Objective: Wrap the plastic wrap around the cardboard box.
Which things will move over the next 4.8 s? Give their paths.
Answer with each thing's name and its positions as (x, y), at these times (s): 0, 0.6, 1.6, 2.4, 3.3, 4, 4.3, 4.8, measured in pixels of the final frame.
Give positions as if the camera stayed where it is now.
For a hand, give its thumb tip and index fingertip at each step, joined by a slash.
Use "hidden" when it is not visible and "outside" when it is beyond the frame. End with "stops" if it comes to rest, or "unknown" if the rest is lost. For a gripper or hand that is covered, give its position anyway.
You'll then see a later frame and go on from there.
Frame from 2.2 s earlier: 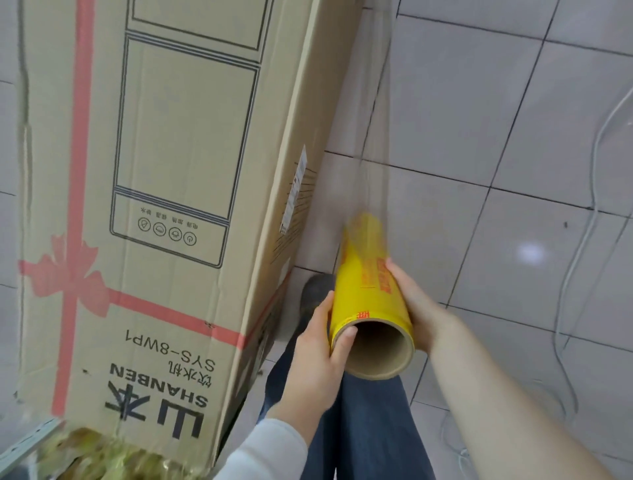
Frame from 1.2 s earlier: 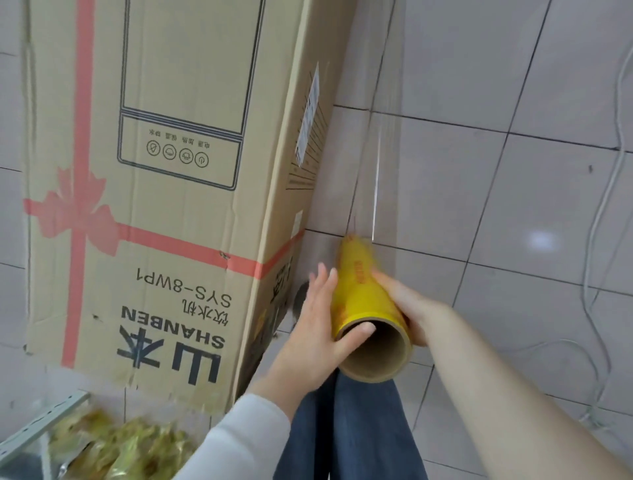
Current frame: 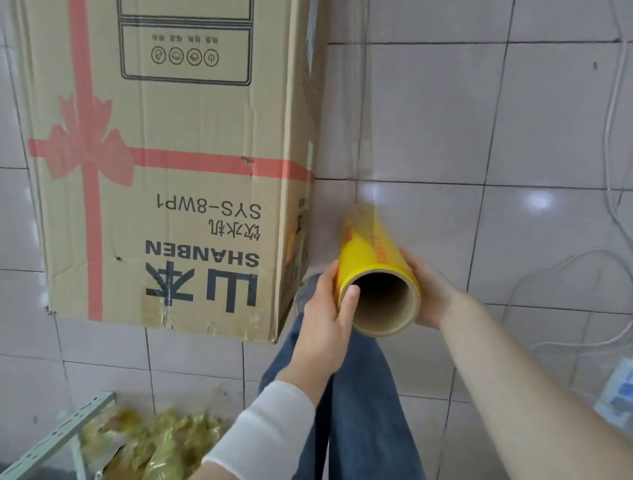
yellow plastic wrap roll: (374, 269) (363, 315) (331, 362) (293, 389) (252, 390) (186, 392) (170, 378) (130, 366)
left hand: (357, 279)/(343, 253) (361, 322)/(348, 286) (314, 394)/(312, 351) (273, 414)/(279, 371) (238, 404)/(249, 366) (173, 422)/(209, 373) (141, 402)/(171, 359) (107, 385)/(145, 351)
right hand: (394, 253)/(372, 272) (375, 278)/(365, 298) (345, 334)/(327, 349) (313, 362)/(295, 373) (280, 382)/(264, 386) (220, 366)/(204, 362) (205, 367)/(201, 359) (174, 356)/(165, 347)

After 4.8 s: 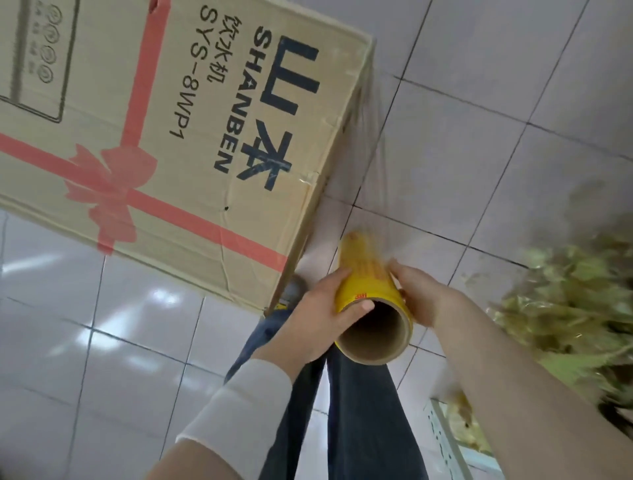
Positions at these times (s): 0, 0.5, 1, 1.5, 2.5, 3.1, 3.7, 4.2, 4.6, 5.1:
yellow plastic wrap roll: (369, 295) (340, 336) (314, 368) (280, 370) (167, 374) (133, 364) (72, 332) (50, 318) (10, 303) outside
left hand: (367, 295)/(351, 257) (344, 352)/(325, 291) (297, 408)/(291, 371) (267, 398)/(275, 349) (140, 404)/(170, 358) (99, 392)/(136, 342) (16, 354)/(48, 328) outside/(29, 309) outside/(30, 300) outside
right hand: (382, 260)/(374, 277) (353, 300)/(336, 322) (327, 324)/(324, 331) (306, 354)/(281, 360) (204, 348)/(194, 351) (175, 354)/(151, 346) (117, 324)/(121, 318) (88, 327)/(76, 311) (66, 298)/(58, 290) (24, 286)/(17, 279)

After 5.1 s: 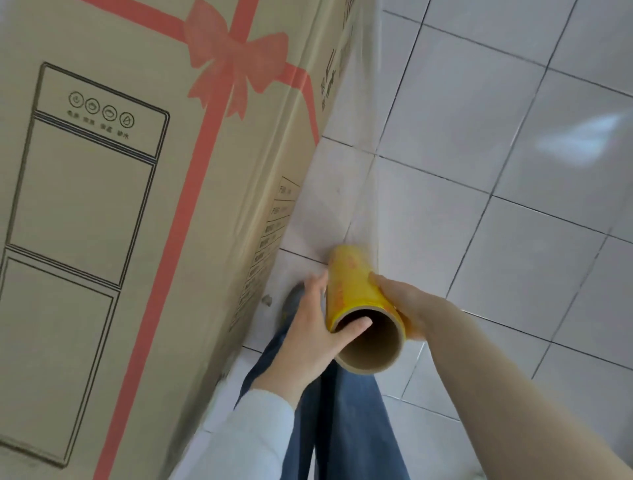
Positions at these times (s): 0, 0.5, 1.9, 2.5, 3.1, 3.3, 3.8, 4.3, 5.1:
yellow plastic wrap roll: (360, 305) (342, 334) (288, 431) (262, 452) (249, 477) outside outside outside outside
left hand: (368, 316)/(332, 270) (335, 364)/(314, 339) (281, 472)/(262, 410) outside/(235, 456) outside/(224, 471) outside/(221, 464) outside outside outside
right hand: (367, 272)/(363, 296) (354, 300)/(354, 309) (295, 395)/(296, 403) (282, 419)/(273, 425) (272, 444)/(259, 449) (262, 441)/(280, 432) outside outside outside

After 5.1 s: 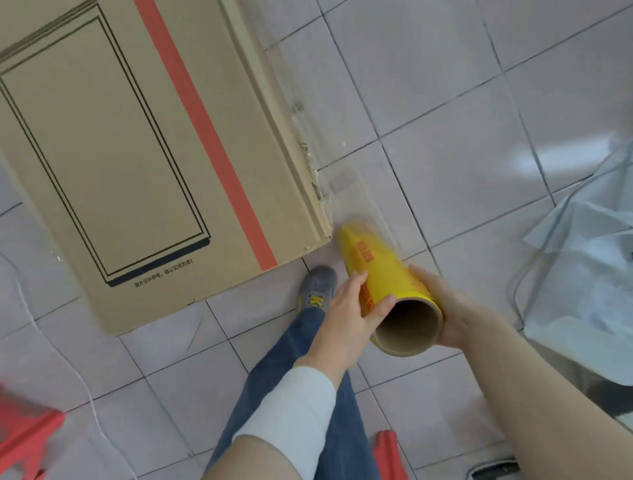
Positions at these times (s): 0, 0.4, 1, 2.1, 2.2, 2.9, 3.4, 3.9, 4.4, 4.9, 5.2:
yellow plastic wrap roll: (389, 289) (375, 315) (347, 331) (257, 370) (247, 376) (187, 373) (150, 383) (108, 371) (70, 365) (44, 346) (10, 333)
left hand: (389, 294)/(367, 266) (373, 329)/(354, 293) (354, 346)/(337, 293) (232, 396)/(236, 365) (227, 402)/(231, 357) (160, 400)/(178, 357) (123, 410)/(154, 373) (73, 412)/(133, 358) (29, 384)/(63, 350) outside/(57, 330) outside/(38, 318)
right hand: (401, 270)/(389, 297) (393, 292)/(385, 317) (364, 310)/(348, 337) (280, 349)/(262, 359) (271, 351)/(258, 360) (221, 363)/(192, 362) (191, 362)/(164, 373) (152, 351)/(152, 344) (111, 359)/(95, 349) (84, 348)/(62, 333) (62, 330)/(34, 313)

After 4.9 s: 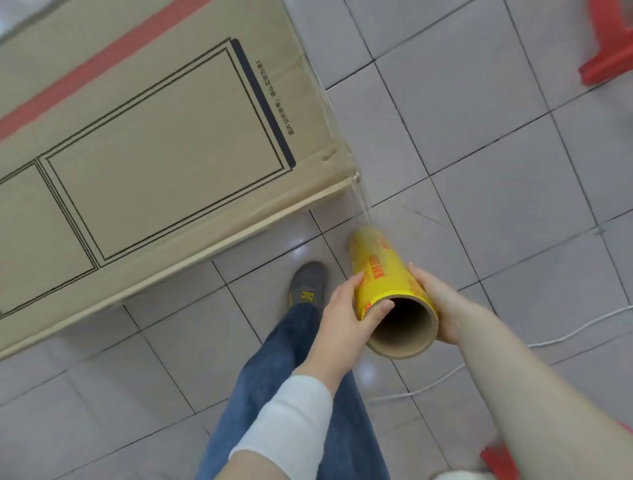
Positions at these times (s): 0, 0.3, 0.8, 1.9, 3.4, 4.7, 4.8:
yellow plastic wrap roll: (389, 290) (374, 324) (333, 335) (248, 373) (101, 405) (29, 422) (18, 429)
left hand: (398, 300)/(367, 269) (383, 336)/(354, 290) (328, 365)/(311, 325) (232, 401)/(241, 340) (65, 444)/(100, 367) outside/(5, 406) outside/(22, 401)
right hand: (402, 266)/(386, 295) (380, 288)/(364, 323) (352, 316)/(326, 337) (278, 354)/(246, 370) (139, 374)/(126, 379) (66, 399)/(69, 395) (59, 401)/(51, 401)

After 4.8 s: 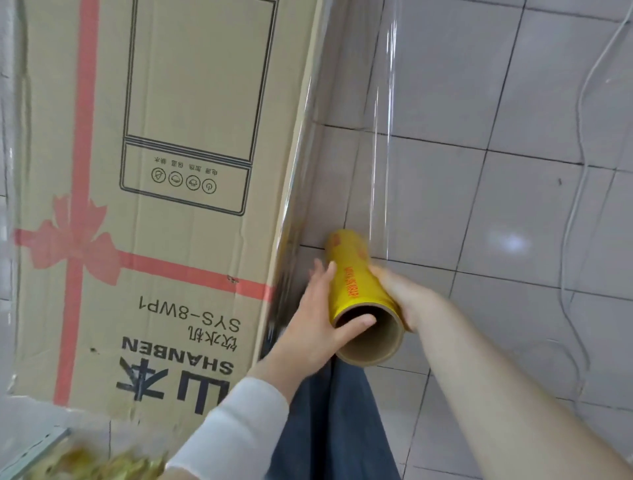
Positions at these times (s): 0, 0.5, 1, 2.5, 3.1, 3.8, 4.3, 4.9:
yellow plastic wrap roll: (360, 295) (361, 323) (371, 347) (328, 435) (292, 447) (254, 477) (232, 473) outside
left hand: (375, 315)/(337, 260) (344, 350)/(339, 346) (369, 368)/(344, 328) (316, 469)/(308, 436) outside/(276, 427) outside/(250, 452) outside/(228, 443) outside
right hand: (361, 260)/(352, 286) (362, 288)/(362, 293) (384, 318)/(366, 345) (336, 401)/(330, 404) (310, 430)/(298, 436) (281, 452)/(271, 463) (255, 442)/(238, 449) (223, 463)/(217, 462)

